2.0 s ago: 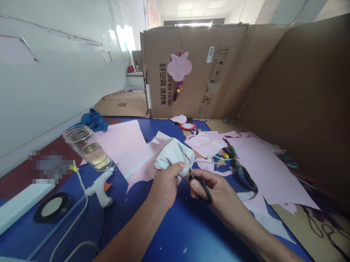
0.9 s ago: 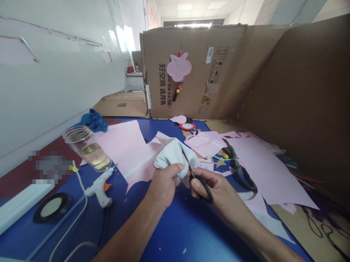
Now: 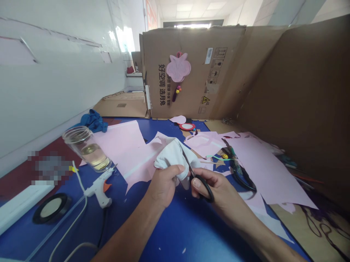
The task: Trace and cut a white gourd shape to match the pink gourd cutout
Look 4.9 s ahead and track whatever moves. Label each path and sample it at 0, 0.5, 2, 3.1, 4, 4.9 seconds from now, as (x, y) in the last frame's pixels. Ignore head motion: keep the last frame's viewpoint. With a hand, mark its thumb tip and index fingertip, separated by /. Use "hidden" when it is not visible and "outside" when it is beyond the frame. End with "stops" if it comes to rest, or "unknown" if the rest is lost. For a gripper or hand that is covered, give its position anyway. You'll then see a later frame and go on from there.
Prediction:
left hand: (186, 167)/(186, 164) (186, 168)/(187, 164) (183, 159)/(185, 154) (172, 150)/(169, 143) (174, 151)/(173, 143) (177, 153)/(174, 143)
right hand: (188, 180)/(188, 183) (191, 179)/(185, 176) (192, 178)/(186, 174) (184, 181)/(179, 178) (186, 181)/(179, 176) (187, 180)/(181, 175)

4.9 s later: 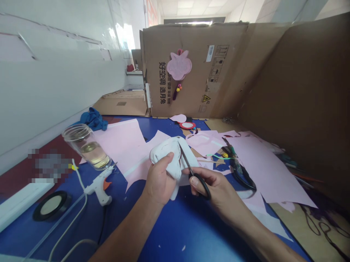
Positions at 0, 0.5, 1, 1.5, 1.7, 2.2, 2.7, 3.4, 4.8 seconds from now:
black-handled scissors: (191, 171) (191, 172) (192, 171) (192, 171) (193, 170) (196, 170) (197, 169) stops
left hand: (177, 151)/(175, 141) (178, 152)/(177, 142) (179, 154)/(177, 143) (176, 154)/(171, 140) (176, 157)/(172, 140) (178, 158)/(173, 139) stops
right hand: (187, 178)/(181, 173) (186, 178)/(181, 172) (188, 177)/(182, 172) (187, 176)/(181, 172) (188, 176)/(183, 172) (192, 176)/(185, 171) (195, 176)/(188, 173) (197, 179)/(190, 175) (197, 180)/(190, 175)

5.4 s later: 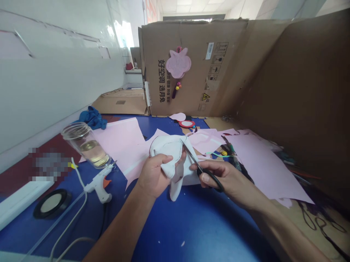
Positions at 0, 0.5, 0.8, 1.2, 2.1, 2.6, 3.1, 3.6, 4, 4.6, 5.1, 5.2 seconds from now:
left hand: (176, 158)/(172, 135) (176, 158)/(172, 135) (176, 158)/(173, 135) (176, 157)/(174, 134) (176, 158)/(175, 136) (176, 157)/(174, 134) (176, 158)/(173, 134) (174, 158)/(174, 135) (174, 161)/(178, 136) (174, 161)/(178, 137) (172, 164)/(178, 137) (172, 164)/(178, 137)
right hand: (197, 177)/(190, 171) (197, 176)/(190, 170) (197, 176)/(190, 170) (198, 175)/(190, 171) (198, 175)/(190, 172) (197, 176)/(189, 171) (197, 175)/(190, 172) (199, 175)/(191, 171) (201, 178)/(194, 174) (202, 181)/(196, 175) stops

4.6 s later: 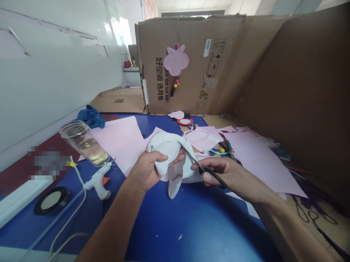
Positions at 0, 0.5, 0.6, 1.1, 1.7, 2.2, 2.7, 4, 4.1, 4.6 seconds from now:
white fabric piece with traced gourd outline: (171, 154) (170, 154) (170, 154) (169, 154) (179, 153) (182, 157) (181, 159) (168, 147) stops
black-handled scissors: (200, 166) (201, 166) (201, 166) (202, 167) (204, 157) (196, 157) (188, 166) (185, 167) stops
left hand: (170, 158)/(175, 134) (169, 160)/(175, 134) (169, 161)/(175, 134) (168, 162)/(175, 136) (168, 144)/(176, 147) (174, 146)/(176, 149) (161, 143)/(172, 145) (156, 140)/(161, 135) stops
right hand: (198, 177)/(192, 172) (199, 177)/(193, 173) (200, 177)/(192, 172) (201, 180)/(192, 172) (203, 160)/(195, 159) (194, 164)/(189, 161) (185, 173)/(181, 170) (182, 180)/(178, 173) stops

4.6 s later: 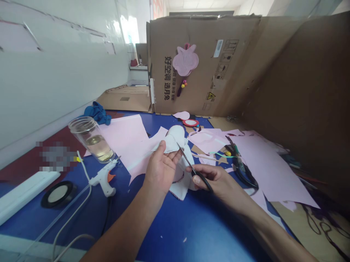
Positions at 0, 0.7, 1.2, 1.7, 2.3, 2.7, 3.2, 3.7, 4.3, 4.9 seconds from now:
left hand: (164, 140)/(169, 135) (166, 141)/(170, 136) (167, 141)/(173, 137) (167, 142)/(172, 137) (169, 142)/(174, 138) (168, 142)/(175, 141) (169, 142)/(176, 140) (171, 144)/(179, 142) (171, 144)/(179, 141) (166, 141)/(172, 136)

